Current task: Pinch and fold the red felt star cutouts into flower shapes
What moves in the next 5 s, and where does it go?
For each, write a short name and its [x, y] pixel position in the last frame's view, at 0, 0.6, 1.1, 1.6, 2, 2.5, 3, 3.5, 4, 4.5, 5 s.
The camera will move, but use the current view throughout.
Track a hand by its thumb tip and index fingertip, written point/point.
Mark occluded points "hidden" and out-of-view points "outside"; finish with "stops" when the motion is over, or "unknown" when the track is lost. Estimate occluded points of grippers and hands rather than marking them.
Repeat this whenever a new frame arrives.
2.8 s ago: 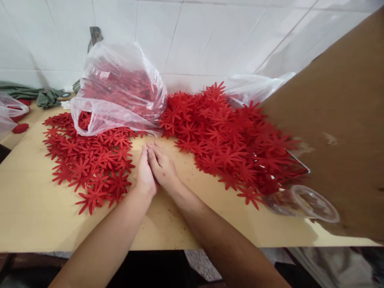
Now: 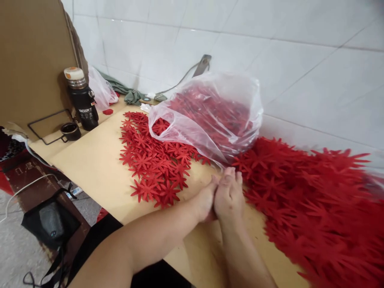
small stack of red felt star cutouts: hidden [215, 189] [211, 184] [207, 179] [204, 175] [228, 186] [232, 186] [242, 185] [249, 194] [238, 181] [237, 184]
left hand: [218, 176]/[242, 179] [209, 173]/[246, 182] [217, 174]/[240, 177] [204, 165]/[223, 165] [198, 159]/[226, 169] [227, 176]/[234, 179] [229, 175]/[230, 179] [235, 185]/[235, 184] [246, 202]/[256, 186] [231, 181]/[231, 181] [229, 186]/[236, 183]
right hand: [225, 178]/[224, 167] [225, 176]/[226, 162] [222, 171]/[212, 167] [214, 178]/[211, 161] [208, 181]/[212, 166] [243, 176]/[225, 178] [229, 186]/[225, 181] [256, 183]/[247, 187] [277, 183]/[246, 190] [262, 188]/[251, 186] [242, 187]/[243, 177]

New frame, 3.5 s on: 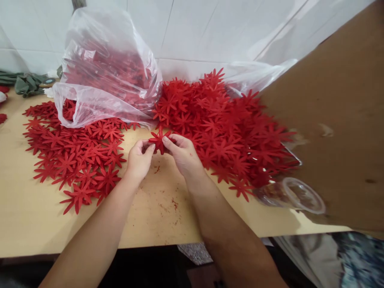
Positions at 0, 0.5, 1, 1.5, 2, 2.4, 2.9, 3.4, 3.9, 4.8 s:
small stack of red felt star cutouts: [158, 142] [163, 148] [153, 141] [154, 143] [155, 149] [158, 152] [152, 147] [153, 151] stops
left hand: [154, 145]/[154, 144] [165, 155]/[165, 138] [150, 143]/[151, 143] [151, 149]/[155, 143] [156, 151]/[158, 149] [164, 158]/[164, 155] [153, 146]/[152, 145] [154, 151]/[153, 144] [163, 147]/[157, 149] [162, 147]/[153, 149]
right hand: [162, 137]/[161, 142] [172, 130]/[162, 145] [164, 140]/[163, 140] [156, 145]/[157, 134] [153, 149]/[153, 141] [160, 137]/[163, 150] [171, 132]/[169, 146] [171, 142]/[168, 155] [170, 140]/[166, 150] [173, 142]/[179, 159]

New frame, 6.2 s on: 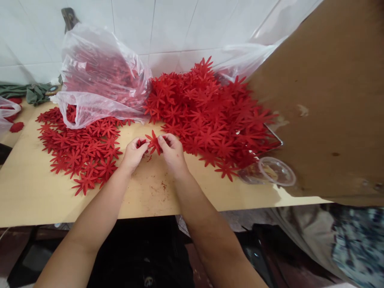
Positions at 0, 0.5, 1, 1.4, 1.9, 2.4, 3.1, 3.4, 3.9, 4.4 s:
small stack of red felt star cutouts: [150, 144] [147, 140] [146, 141] [149, 143] [141, 141] [147, 148] [152, 146] [154, 145] [154, 146] [149, 144]
left hand: [150, 144]/[146, 144] [148, 143]/[144, 143] [144, 143]/[143, 141] [150, 147]/[148, 146] [144, 141]/[142, 141] [154, 148]/[153, 140] [154, 148]/[156, 147] [154, 150]/[157, 149] [152, 148]/[156, 146] [148, 146]/[150, 144]
right hand: [157, 136]/[158, 141] [163, 132]/[163, 137] [161, 135]/[153, 137] [150, 146]/[149, 142] [175, 130]/[174, 134] [187, 117]/[190, 122] [146, 147]/[147, 141] [159, 140]/[158, 140] [161, 141]/[162, 141] [170, 135]/[174, 137]

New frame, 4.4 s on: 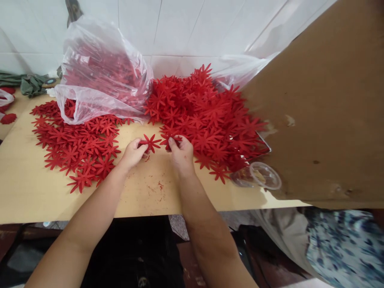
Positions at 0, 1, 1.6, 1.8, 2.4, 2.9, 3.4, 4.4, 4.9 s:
small stack of red felt star cutouts: [148, 144] [156, 145] [156, 146] [156, 146] [156, 150] [150, 149] [148, 146] [152, 152] [156, 149]
left hand: [147, 146]/[149, 144] [154, 146]/[154, 142] [157, 147]/[156, 140] [158, 146]/[157, 141] [160, 148]/[158, 145] [148, 139]/[146, 142] [145, 137]/[143, 140] [151, 144]/[149, 145] [158, 147]/[156, 145]
right hand: [169, 136]/[174, 138] [162, 140]/[160, 148] [157, 142]/[157, 146] [158, 141]/[158, 150] [158, 141]/[155, 152] [153, 146]/[154, 147] [165, 138]/[164, 144] [146, 153]/[146, 148] [158, 141]/[155, 147]

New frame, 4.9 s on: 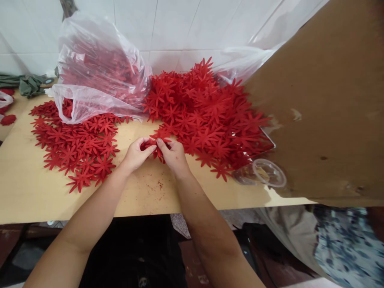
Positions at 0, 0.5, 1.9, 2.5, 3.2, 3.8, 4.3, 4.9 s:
small stack of red felt star cutouts: [154, 147] [152, 145] [146, 146] [149, 145] [153, 146] [151, 145] stops
left hand: [156, 146]/[154, 143] [155, 145]/[152, 144] [147, 147]/[151, 139] [153, 143]/[149, 144] [155, 144]/[156, 142] [158, 144]/[157, 141] [155, 143]/[151, 139] [148, 138]/[145, 139]
right hand: [156, 139]/[153, 146] [165, 136]/[166, 139] [163, 136]/[162, 140] [167, 135]/[167, 138] [155, 142]/[155, 140] [156, 140]/[153, 147] [155, 142]/[155, 142] [149, 149]/[148, 148]

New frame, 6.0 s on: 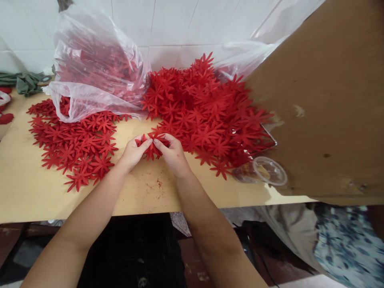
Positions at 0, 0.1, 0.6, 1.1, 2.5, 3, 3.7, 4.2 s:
right hand: [153, 140]/[154, 140] [155, 138]/[156, 140] [179, 126]/[176, 134] [169, 135]/[175, 125] [168, 133]/[174, 134] [167, 134]/[174, 130] stops

